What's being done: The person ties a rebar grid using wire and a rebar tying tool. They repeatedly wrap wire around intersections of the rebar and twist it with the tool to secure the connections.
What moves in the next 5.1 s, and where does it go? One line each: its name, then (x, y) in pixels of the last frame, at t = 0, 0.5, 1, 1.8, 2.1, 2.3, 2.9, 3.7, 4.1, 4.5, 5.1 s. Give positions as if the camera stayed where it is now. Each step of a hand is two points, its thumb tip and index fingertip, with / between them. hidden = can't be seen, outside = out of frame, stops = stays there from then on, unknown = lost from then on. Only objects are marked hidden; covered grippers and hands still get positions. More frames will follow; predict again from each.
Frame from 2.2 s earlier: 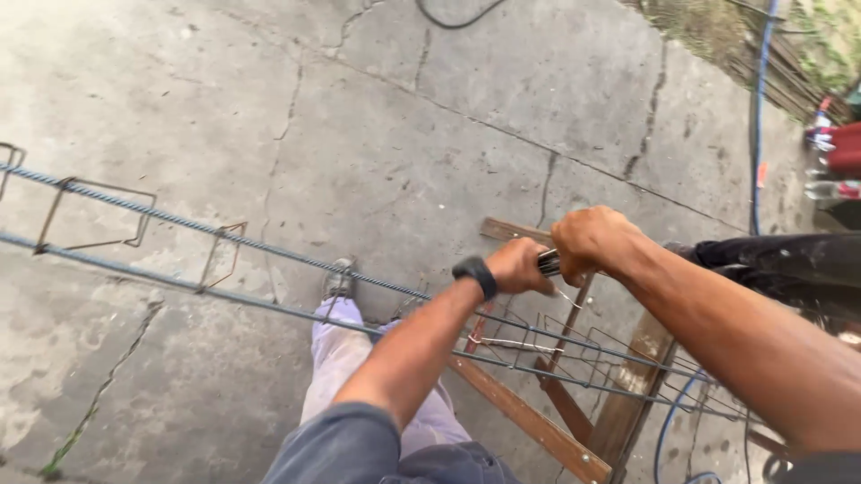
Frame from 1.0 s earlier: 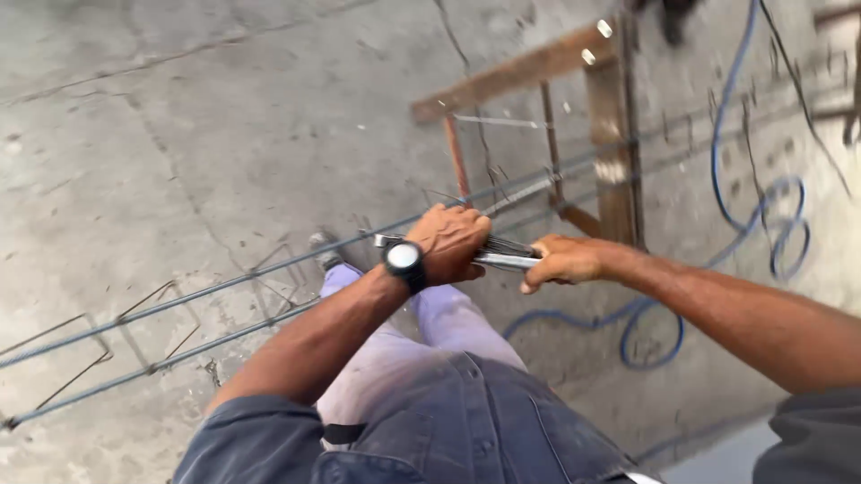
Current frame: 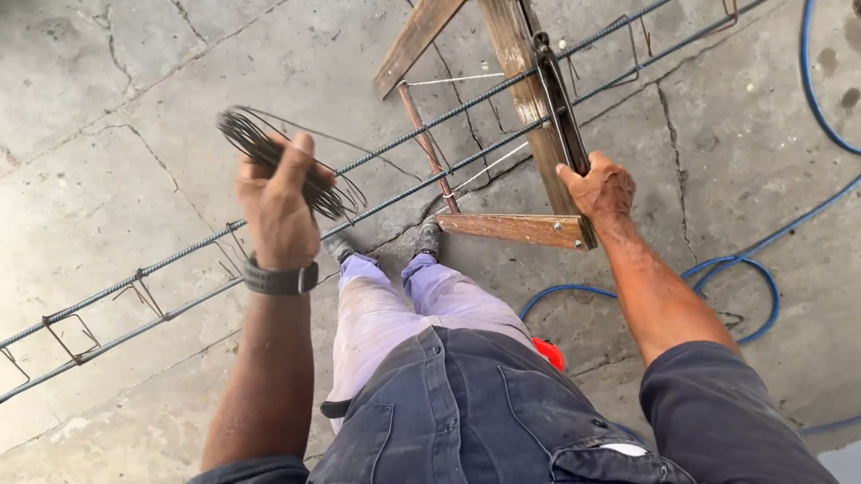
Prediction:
bundle of dark tie wire: (289, 164) (335, 199) (306, 343) hidden hidden hidden hidden hidden hidden hidden hidden
left hand: (305, 136)/(291, 146) (354, 179)/(336, 178) (314, 311)/(325, 331) (342, 292)/(343, 292) (342, 258)/(348, 254) (360, 241)/(357, 223) (367, 228)/(369, 224) (360, 229)/(357, 226) (363, 223)/(360, 228) (364, 223)/(346, 210) (365, 225)/(358, 215)
right hand: (562, 165)/(587, 174) (529, 162)/(541, 153) (426, 242)/(442, 258) (340, 209)/(346, 202) (355, 209)/(356, 206) (355, 212)/(358, 210) (344, 212)/(343, 211) (366, 224)/(368, 208) (372, 233)/(371, 231) (362, 209)/(355, 207) (365, 206)/(352, 208)

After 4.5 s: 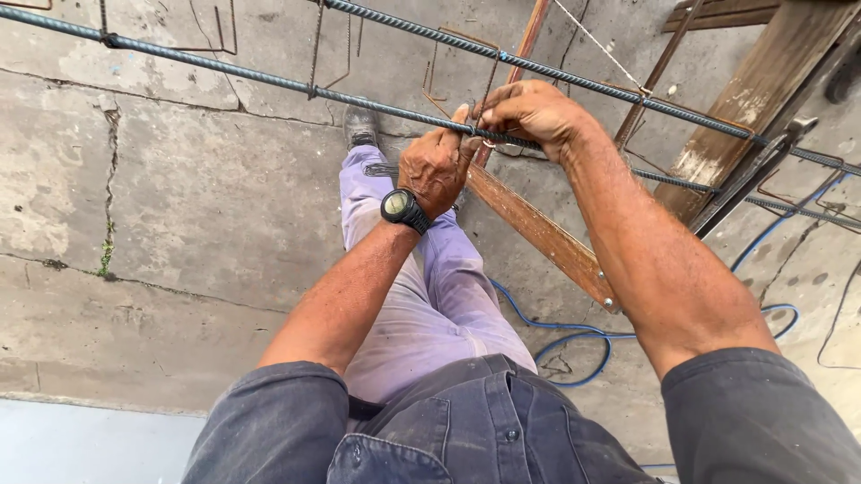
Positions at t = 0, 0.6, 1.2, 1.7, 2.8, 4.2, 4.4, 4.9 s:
long steel tying pincers: (747, 183) (747, 183) (747, 183) (747, 183) (747, 183) (747, 183) (747, 183) (708, 209)
bundle of dark tie wire: hidden hidden hidden hidden hidden (365, 241) (353, 228) (357, 233)
left hand: (475, 139)/(463, 104) (472, 141)/(466, 119) (473, 140)/(461, 133) (472, 153)/(465, 115) (479, 149)/(468, 148) (461, 137)/(465, 133) (463, 139)/(465, 141) (462, 146)/(463, 147)
right hand: (487, 122)/(479, 112) (505, 126)/(490, 117) (484, 124)/(486, 132) (462, 142)/(479, 146) (485, 128)/(495, 140) (482, 118)/(487, 121) (611, 170)/(654, 148) (681, 254)/(708, 249)

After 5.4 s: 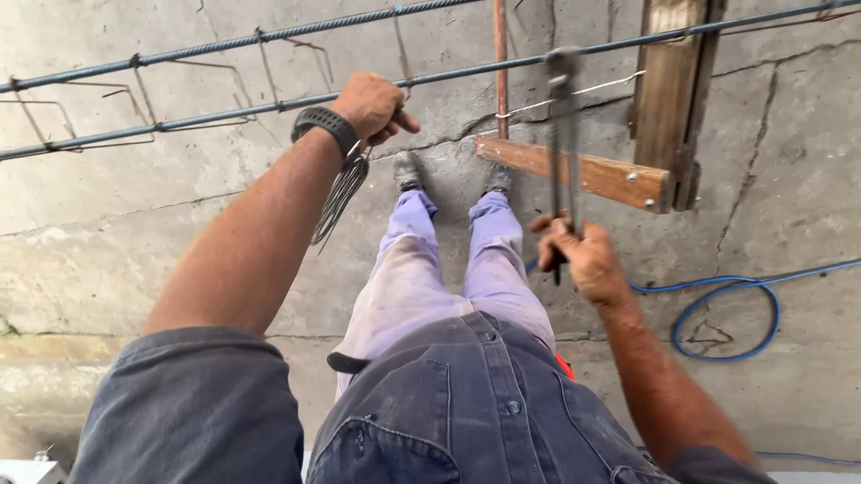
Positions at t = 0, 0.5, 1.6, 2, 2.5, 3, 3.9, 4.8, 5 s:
long steel tying pincers: (562, 161) (454, 188) (431, 189) (424, 190) (425, 187) (420, 184) (409, 180) (415, 184) (418, 187)
bundle of dark tie wire: (343, 188) (338, 191) (337, 191) (340, 192) (340, 190) (373, 212) (437, 203) (427, 220) (427, 225)
left hand: (399, 102)/(407, 109) (391, 115)/(402, 117) (393, 116)/(400, 116) (391, 118)/(402, 114) (391, 117)/(403, 115) (402, 119)/(404, 123) (444, 153)/(421, 160) (433, 142)/(432, 163) (436, 141)/(437, 160)
right hand: (554, 223)/(536, 229) (465, 224)/(455, 205) (446, 226)/(428, 203) (442, 226)/(415, 206) (430, 226)/(413, 200) (407, 218)/(401, 229) (404, 230)/(415, 220) (403, 239)/(404, 236) (404, 241)/(412, 246)

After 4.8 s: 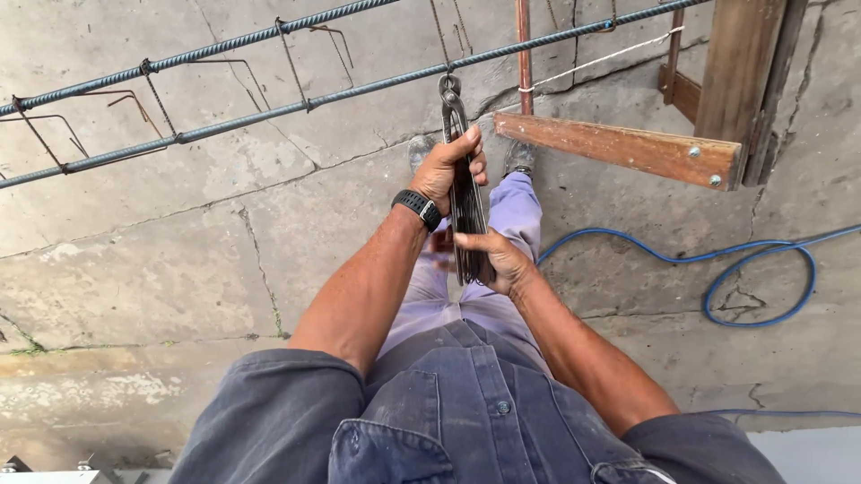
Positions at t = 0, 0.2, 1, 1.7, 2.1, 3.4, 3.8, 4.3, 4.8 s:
long steel tying pincers: (460, 177) (464, 181) (462, 175) (476, 159) (559, 182) outside outside stops
bundle of dark tie wire: (472, 215) (472, 221) (470, 216) (489, 206) (507, 245) (483, 205) (555, 251) (464, 244) (424, 228)
left hand: (476, 128)/(473, 152) (479, 126)/(478, 148) (493, 160)/(474, 175) (512, 175)/(496, 185) (535, 246)/(529, 234) (530, 112)/(528, 151) (605, 139)/(590, 188) (488, 138)/(496, 174) (365, 162)/(389, 180)
right hand: (446, 238)/(445, 233) (445, 238)/(453, 243) (449, 243)/(455, 249) (472, 230)/(501, 209) (583, 214)/(582, 235) outside (643, 20)/(611, 27) (503, 2)/outside outside/(429, 1)

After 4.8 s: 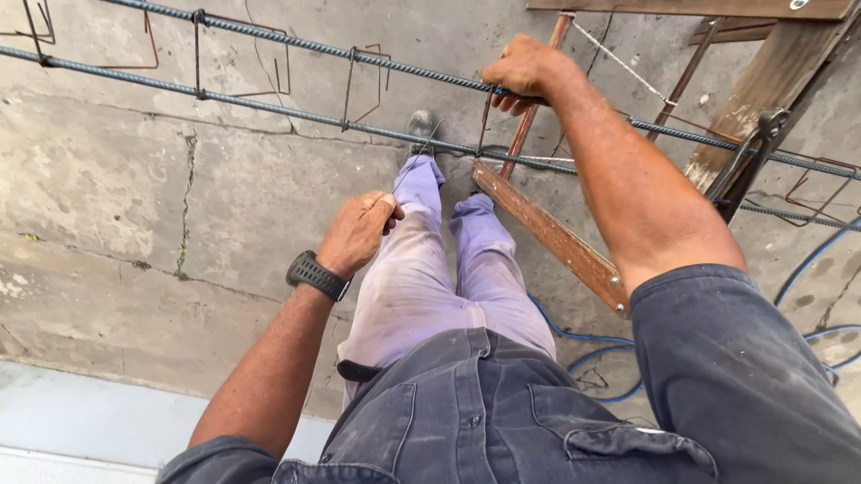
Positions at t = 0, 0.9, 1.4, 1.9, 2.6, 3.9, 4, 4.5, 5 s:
bundle of dark tie wire: (420, 291) (373, 244) (441, 207) (437, 215) hidden hidden hidden (481, 52) (606, 58)
left hand: (388, 210)/(400, 230) (414, 172)/(422, 181) (477, 133)/(496, 120) (491, 119)/(484, 124) (493, 122)/(486, 123) (493, 127)/(487, 125) (495, 126)/(489, 120) (492, 28)/(519, 88) (638, 75)/(571, 41)
right hand: (489, 88)/(491, 103) (477, 81)/(496, 98) (499, 61)/(501, 80) (530, 57)/(506, 69) (505, 116)/(506, 91) (494, 87)/(508, 88) (495, 87)/(508, 77) (511, 82)/(515, 81) (512, 101)/(506, 87)

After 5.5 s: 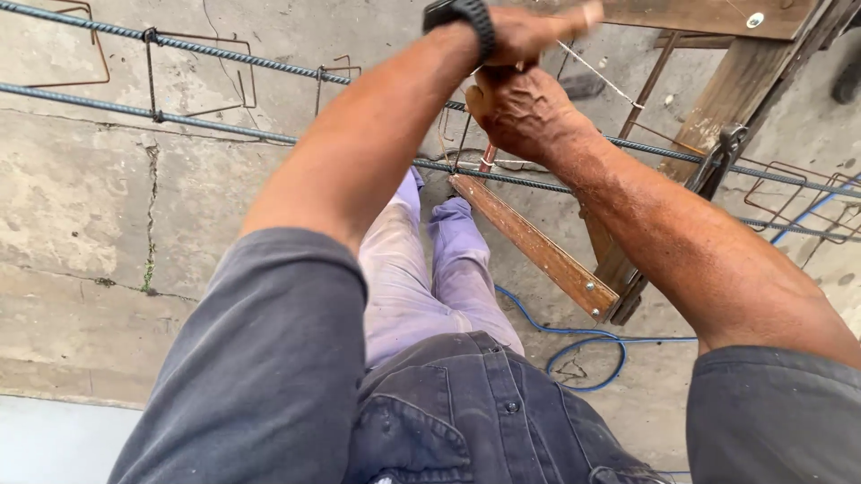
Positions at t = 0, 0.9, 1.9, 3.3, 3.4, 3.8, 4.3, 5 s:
long steel tying pincers: (702, 188) (702, 188) (702, 188) (691, 210) (687, 211) (764, 198) (614, 104) (564, 59)
bundle of dark tie wire: (572, 86) (491, 150) (453, 62) (423, 34) (423, 31) (435, 31) (443, 49) (446, 44)
left hand: (576, 21)/(529, 41) (493, 139)/(491, 120) (471, 74)/(459, 79) (473, 68)/(455, 74) (474, 65)/(456, 76) (480, 62)/(465, 77) (474, 75)/(468, 78) (487, 82)/(461, 87)
right hand: (479, 98)/(480, 85) (476, 109)/(479, 100) (467, 100)/(479, 92) (664, 232)/(701, 224) (649, 241)/(691, 227) (728, 216)/(727, 211) (655, 135)/(640, 81) (634, 17)/outside

